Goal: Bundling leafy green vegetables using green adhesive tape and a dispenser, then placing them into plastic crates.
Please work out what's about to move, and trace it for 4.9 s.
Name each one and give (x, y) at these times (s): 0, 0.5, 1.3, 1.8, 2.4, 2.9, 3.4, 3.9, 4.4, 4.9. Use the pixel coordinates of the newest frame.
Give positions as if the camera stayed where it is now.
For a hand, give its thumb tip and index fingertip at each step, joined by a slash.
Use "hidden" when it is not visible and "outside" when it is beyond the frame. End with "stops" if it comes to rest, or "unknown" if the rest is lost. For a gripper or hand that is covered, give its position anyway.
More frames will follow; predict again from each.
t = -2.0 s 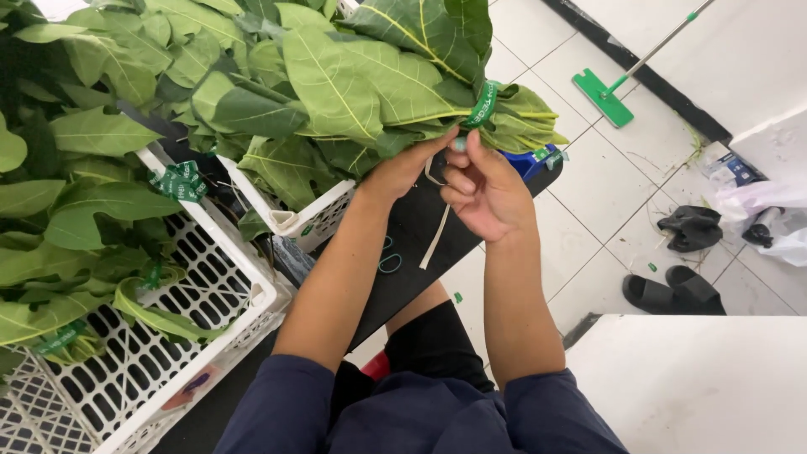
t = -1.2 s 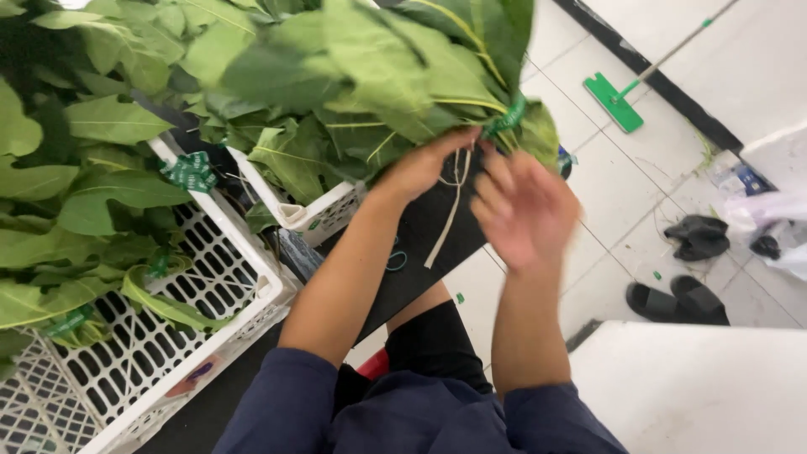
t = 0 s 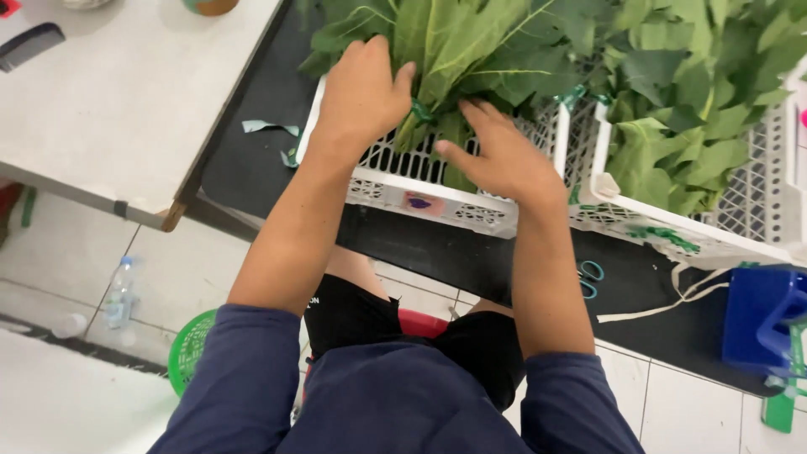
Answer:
bunch of broad green leaves: (448, 50) (442, 17) stops
bunch of thick-stemmed green leaves: hidden hidden hidden hidden hidden hidden hidden hidden (729, 135) (749, 148)
left hand: (411, 64)/(386, 79) (456, 112)/(439, 125) (594, 127)/(566, 113) (609, 131)/(598, 134) (605, 133)/(596, 137) (599, 157)/(591, 157) (616, 161)/(598, 162) (603, 162)/(588, 164) stops
right hand: (439, 142)/(461, 100) (494, 136)/(495, 90) (680, 130)/(731, 121) (670, 134)/(689, 141) (679, 153)/(726, 165) (665, 168)/(702, 180) (759, 169)/(754, 166) (694, 172)/(775, 145) (654, 203)/(724, 186) (716, 169)/(705, 176)

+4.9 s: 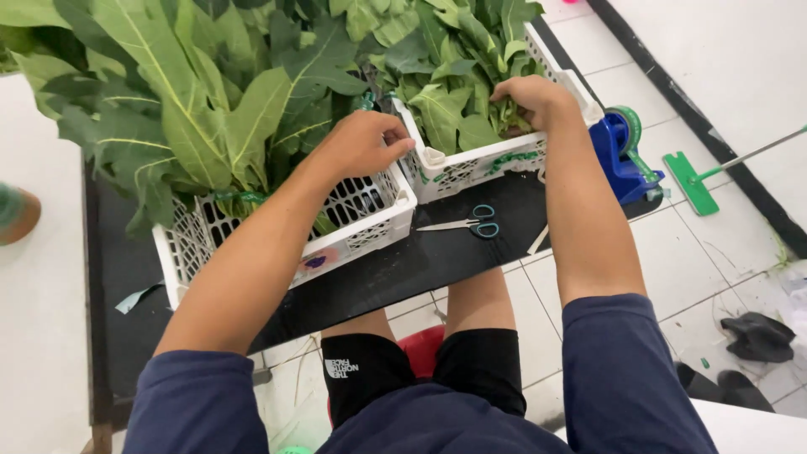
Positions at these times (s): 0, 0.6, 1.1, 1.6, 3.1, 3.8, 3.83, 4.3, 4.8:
bunch of thick-stemmed green leaves: (502, 66) outside (562, 83) (556, 117) (584, 127) (556, 140) (554, 141) (550, 145) (564, 148)
strip of green printed tape: hidden hidden hidden hidden (658, 205) (629, 219) (625, 214) (575, 190) (589, 193)
left hand: (413, 142)/(408, 149) (417, 141)/(406, 146) (519, 154)/(507, 172) (585, 149)/(584, 153) (604, 161)/(609, 164) (573, 204)/(563, 206) (572, 206)/(560, 203) (554, 215)/(557, 203) (568, 193)/(583, 208)
right hand: (494, 92)/(493, 100) outside (567, 118)/(590, 96) (686, 154)/(682, 165) (654, 223)/(641, 241) (643, 218)/(670, 230) (641, 212)/(667, 220) (585, 188)/(620, 190) (611, 187)/(644, 196)

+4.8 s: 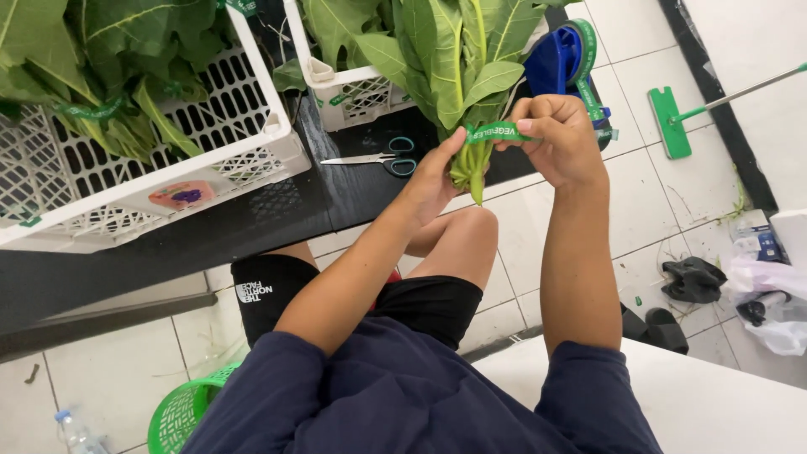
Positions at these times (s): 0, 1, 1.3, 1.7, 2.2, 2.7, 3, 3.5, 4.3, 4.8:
bunch of thick-stemmed green leaves: (464, 69) (462, 59) (480, 61) (500, 54) (508, 61) (503, 62) (502, 68) (494, 62) (504, 74) outside
strip of green printed tape: (494, 131) (491, 129) (514, 134) (548, 96) (582, 98) (569, 104) (570, 106) (548, 127) (501, 185) (342, 45)
left hand: (465, 129)/(487, 148) (477, 134)/(490, 109) (498, 137)/(511, 98) (545, 105)/(534, 68) (592, 109)/(559, 109) (565, 98)/(582, 89) (572, 97)/(562, 79) (563, 108)/(541, 102) (496, 175)/(507, 140) (250, 136)/(245, 84)
right hand: (517, 125)/(555, 139) (488, 159)/(486, 169) (485, 161)/(490, 155) (525, 149)/(540, 131) (542, 143)/(556, 154) (517, 162)/(539, 140) (546, 143)/(544, 141) (559, 120)/(571, 110) (492, 152)/(482, 111) (318, 61)/(328, 49)

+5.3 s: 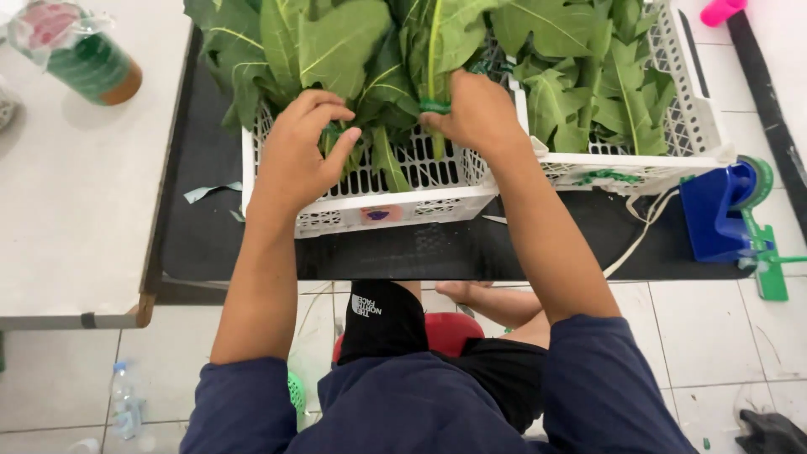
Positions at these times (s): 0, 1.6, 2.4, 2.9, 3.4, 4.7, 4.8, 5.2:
bunch of lobed green leaves: hidden hidden (666, 43) (729, 55) (570, 63) (651, 115) (669, 145) (692, 137)
left hand: (356, 126)/(353, 113) (371, 140)/(360, 131) (383, 165)/(368, 156) (601, 143)/(574, 104) (580, 110)/(558, 89) (675, 177)/(648, 146) (682, 193)/(663, 155) (723, 184)/(693, 147)
right hand: (423, 120)/(457, 105) outside (657, 35)/(655, 36) outside/(804, 13) (697, 61)/(681, 57) (677, 202)/(697, 172) (671, 229)/(722, 188) (787, 221)/(769, 237)

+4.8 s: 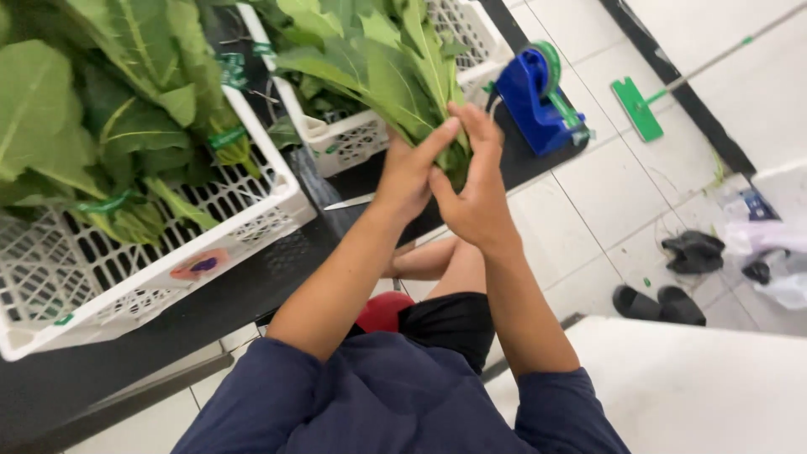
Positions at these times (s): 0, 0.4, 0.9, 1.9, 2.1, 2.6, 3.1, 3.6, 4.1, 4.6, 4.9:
bunch of lobed green leaves: (403, 82) (420, 65) (423, 72) (446, 88) (435, 86) (448, 103) (455, 115) (452, 120) (466, 134) (428, 115) (421, 117)
strip of green printed tape: hidden hidden hidden (557, 153) (550, 170) (513, 167) (502, 179) (505, 185) (497, 200) (479, 171) (468, 170)
left hand: (446, 120)/(422, 88) (459, 102)/(437, 71) (460, 112)/(439, 106) (475, 146)/(474, 110) (464, 140)/(460, 107) (468, 159)/(474, 160) (475, 171)/(474, 152) (472, 182)/(468, 151) (480, 202)/(478, 172) (458, 165)/(447, 135) (453, 166)/(440, 137)
right hand: (437, 165)/(457, 107) (565, 95)/(564, 114) (589, 100)/(603, 133) (558, 162)/(570, 182) (561, 177)/(582, 200) (499, 171)/(528, 187) (484, 179)/(511, 194) (496, 181)/(516, 194) (499, 186)/(502, 182) (499, 207)/(559, 147) (478, 190)/(519, 139)

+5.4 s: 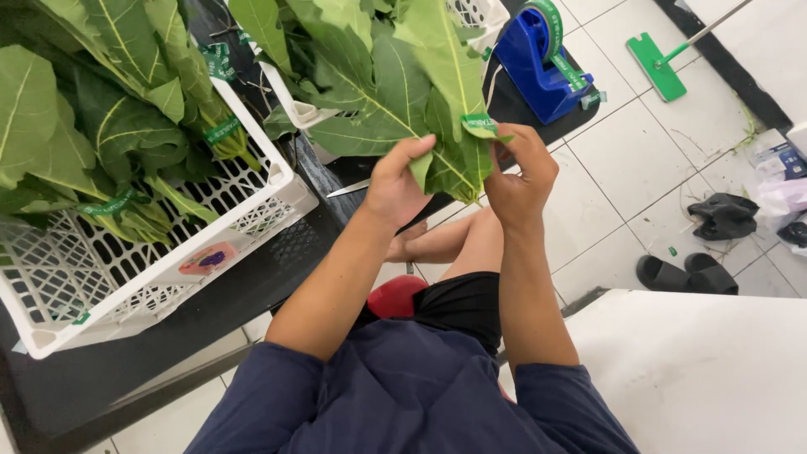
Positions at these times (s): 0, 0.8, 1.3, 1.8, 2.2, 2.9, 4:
bunch of lobed green leaves: (416, 95) (397, 98) (385, 95) (391, 91) (388, 93) (418, 102) (444, 115)
strip of green printed tape: (479, 124) (459, 156) (448, 174) (455, 165) (445, 170) (468, 163) (409, 196)
left hand: (429, 144)/(450, 135) (471, 148)/(482, 138) (461, 138)/(467, 181) (466, 137)/(460, 162) (443, 155)/(444, 147) (460, 167)/(470, 137) (412, 172)/(424, 178)
right hand: (484, 135)/(485, 130) (463, 170)/(469, 164) (453, 169)/(471, 176) (445, 185)/(464, 158) (447, 170)/(451, 167) (463, 179)/(462, 182) (435, 154)/(444, 152)

